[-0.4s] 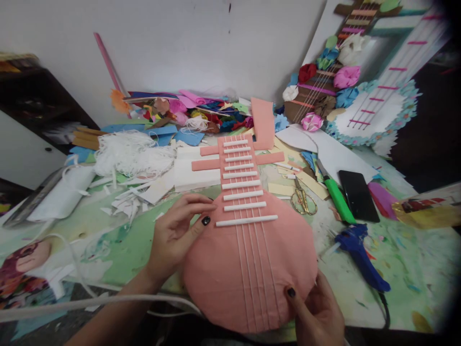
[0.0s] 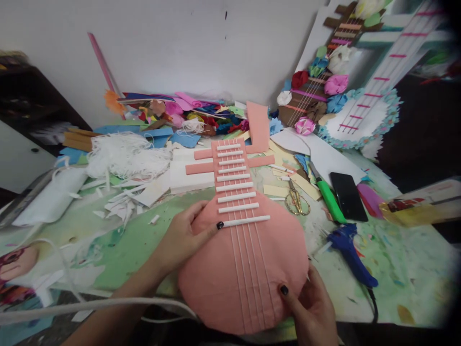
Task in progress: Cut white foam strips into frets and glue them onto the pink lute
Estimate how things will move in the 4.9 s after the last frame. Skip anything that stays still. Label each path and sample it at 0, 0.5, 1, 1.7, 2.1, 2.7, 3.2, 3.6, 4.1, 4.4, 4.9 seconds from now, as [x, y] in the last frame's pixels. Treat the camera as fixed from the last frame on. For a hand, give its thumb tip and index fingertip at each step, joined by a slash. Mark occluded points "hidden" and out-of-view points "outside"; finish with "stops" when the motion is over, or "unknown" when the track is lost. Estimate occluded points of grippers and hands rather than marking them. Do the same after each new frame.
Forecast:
white fret strip: [243, 221] [242, 226] [241, 226] [239, 225] [238, 222] [238, 219] [238, 218] [239, 217] [234, 217] stops
white fret strip: hidden hidden hidden hidden [275, 199] [275, 199] [275, 199] [275, 199] [275, 199] [266, 200] [270, 189]
left hand: [220, 222]/[220, 206] [221, 227]/[220, 213] [221, 227]/[221, 212] [221, 227]/[221, 212] [221, 223]/[219, 213] [224, 221]/[221, 213] [222, 220]/[221, 214] [222, 220]/[221, 213] [194, 204]/[198, 203] [198, 217]/[198, 218] [203, 214]/[200, 231]
right hand: [283, 283]/[291, 259] [289, 237]/[305, 207] [269, 219]/[270, 206] [267, 217]/[269, 203] [269, 229]/[263, 210] [248, 243]/[244, 222] [261, 241]/[252, 219] [303, 219]/[299, 215] [294, 199]/[291, 196] [276, 199]/[270, 198] [277, 196]/[275, 198]

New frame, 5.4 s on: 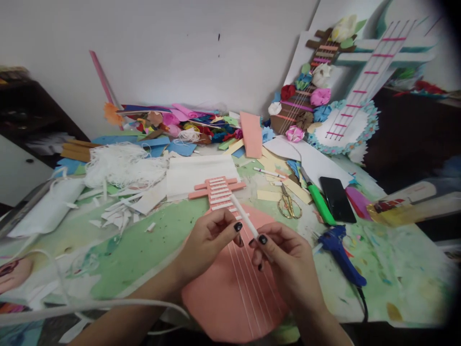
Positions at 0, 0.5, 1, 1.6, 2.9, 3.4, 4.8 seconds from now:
pink paper lute: [234, 256] [234, 256] [234, 256] [258, 212] [246, 187] [247, 232] [249, 234]
white fret strip: [229, 221] [229, 221] [229, 221] [258, 185] [243, 174] [235, 208] hidden
white fret strip: [246, 219] [193, 238] [192, 218] [119, 248] [212, 294] [146, 244] [246, 234]
blue hot glue gun: [338, 250] [338, 250] [338, 250] [338, 250] [338, 250] [338, 250] outside
left hand: [243, 226]/[240, 232] [193, 224]/[200, 225] [195, 224]/[198, 222] [124, 250]/[155, 229] [194, 280]/[208, 263] [150, 241]/[166, 224] [252, 223]/[254, 211]
right hand: [259, 239]/[258, 238] [311, 288]/[305, 290] [305, 301]/[304, 305] [292, 283]/[300, 240] [272, 257]/[273, 228] [295, 243]/[290, 237] [440, 331]/[415, 308]

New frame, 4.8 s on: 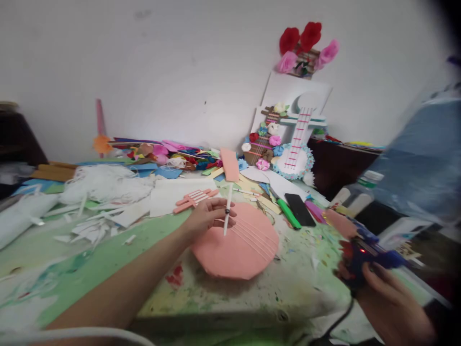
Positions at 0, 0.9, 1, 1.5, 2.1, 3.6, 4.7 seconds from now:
white fret strip: [228, 210] [208, 197] [210, 197] [211, 197] [205, 199] [242, 226] [222, 196]
blue hot glue gun: [367, 258] [251, 215] [249, 216] [245, 218] [252, 211] [273, 197] [263, 202]
small pink paper scrap: [341, 225] [274, 232] [272, 232] [249, 218] [223, 200] [145, 208] [145, 208]
left hand: [232, 210]/[234, 206] [228, 203]/[215, 206] [228, 204]/[216, 206] [228, 205]/[218, 207] [223, 198]/[210, 200] [251, 221]/[246, 223] [220, 202]/[220, 204]
right hand: [357, 262]/[346, 257] [245, 225]/[246, 223] [243, 225]/[244, 223] [243, 227]/[241, 222] [246, 220]/[248, 219] [253, 204]/[258, 198] [254, 210]/[253, 212]

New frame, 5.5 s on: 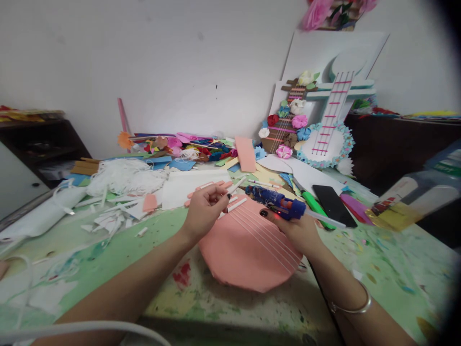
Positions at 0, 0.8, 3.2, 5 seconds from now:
blue hot glue gun: [277, 203] [286, 197] hidden [286, 196]
right hand: [262, 212]/[269, 217] [269, 205]/[278, 215] unknown

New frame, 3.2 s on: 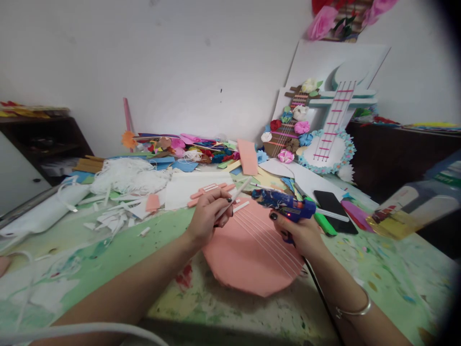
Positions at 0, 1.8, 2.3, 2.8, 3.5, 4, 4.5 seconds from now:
white fret strip: [233, 199] [242, 193] stops
left hand: [232, 201]/[231, 202] [242, 199]/[237, 200] stops

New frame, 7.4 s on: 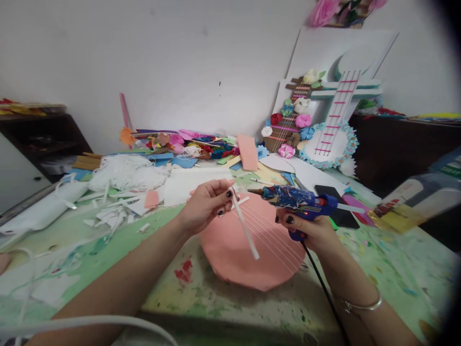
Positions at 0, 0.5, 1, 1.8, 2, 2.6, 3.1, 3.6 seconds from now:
white fret strip: [244, 224] [243, 237] [237, 239] [235, 238] [233, 240] [232, 241] [231, 242] [231, 238]
blue hot glue gun: [299, 203] [293, 204] [288, 205] [286, 210] [290, 205] [288, 207] [287, 208] [284, 214]
left hand: [236, 192]/[235, 193] [242, 202]/[242, 199] [241, 201]/[239, 196] [240, 199]/[235, 199] [242, 201]/[236, 201] [241, 202]/[235, 204] [240, 202]/[235, 203] [239, 198]/[236, 198]
right hand: [283, 217]/[284, 217] [277, 220]/[278, 216] [273, 219]/[273, 212] [272, 225]/[271, 217] [275, 220]/[275, 214] [274, 223]/[273, 215] [273, 225]/[271, 216] [272, 231]/[270, 224]

